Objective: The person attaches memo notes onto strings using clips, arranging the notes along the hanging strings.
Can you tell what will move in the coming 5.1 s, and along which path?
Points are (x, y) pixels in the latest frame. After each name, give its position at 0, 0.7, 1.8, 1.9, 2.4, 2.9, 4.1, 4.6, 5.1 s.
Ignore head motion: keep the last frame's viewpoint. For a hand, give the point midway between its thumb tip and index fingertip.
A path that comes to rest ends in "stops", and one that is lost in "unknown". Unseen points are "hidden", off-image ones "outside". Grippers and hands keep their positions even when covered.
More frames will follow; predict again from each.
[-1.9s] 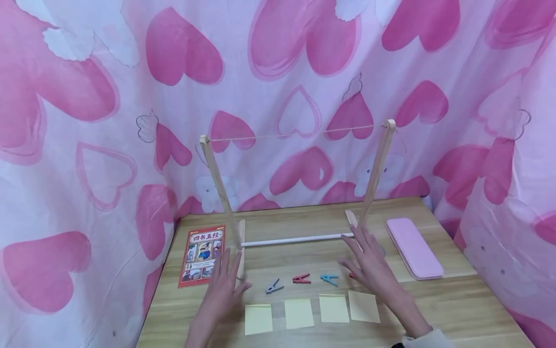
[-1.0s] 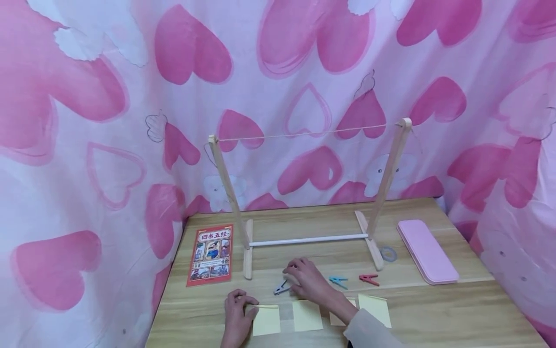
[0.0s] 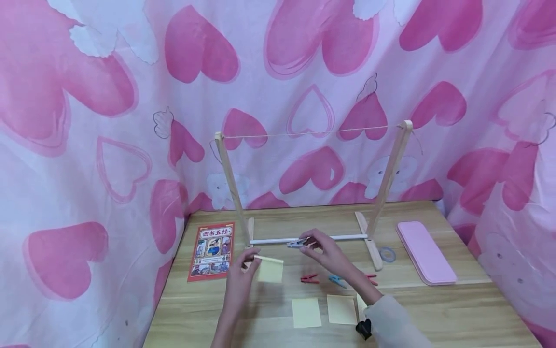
gray clothespin: (296, 245) (307, 188) (267, 127) (267, 126) (262, 131) (258, 133) (259, 138) stops
yellow memo note: (271, 270) (267, 209) (270, 155) (271, 153) (267, 150) (265, 148) (267, 156) stops
left hand: (260, 257) (255, 194) (256, 140) (255, 138) (252, 135) (251, 133) (258, 155) (253, 161) (286, 275)
right hand: (300, 245) (315, 187) (272, 115) (270, 115) (264, 119) (258, 122) (264, 127) (338, 216) (345, 247)

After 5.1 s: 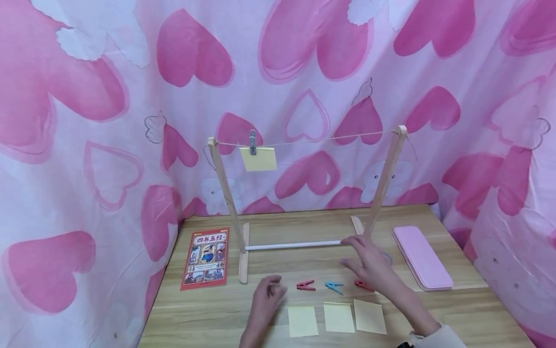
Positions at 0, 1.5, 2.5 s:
red clothespin: (306, 285) (313, 269) (310, 133)
yellow memo note: (302, 321) (291, 304) (306, 164)
left hand: (282, 282) (286, 290) (297, 152)
right hand: (342, 253) (317, 263) (316, 119)

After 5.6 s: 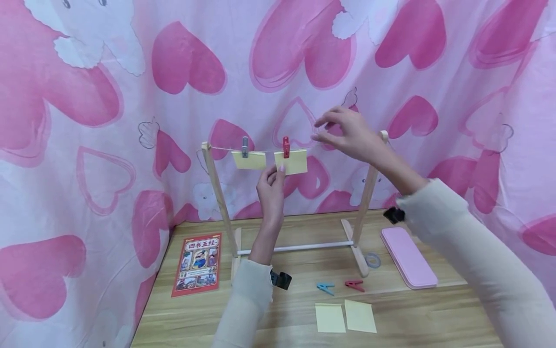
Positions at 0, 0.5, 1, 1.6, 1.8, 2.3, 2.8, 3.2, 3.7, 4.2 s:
blue clothespin: (325, 288) (325, 288) (325, 288) (325, 288) (325, 288) (326, 279) (331, 275) (336, 261) (359, 187) (342, 135)
yellow memo note: (330, 318) (330, 318) (330, 318) (330, 318) (330, 318) (327, 314) (321, 320) (322, 302) (332, 217) (333, 165)
left hand: (282, 165) (275, 185) unknown
right hand: (316, 135) (355, 214) (348, 268) (335, 291) (334, 293) (332, 282) (333, 273) (341, 260) (364, 182) (347, 127)

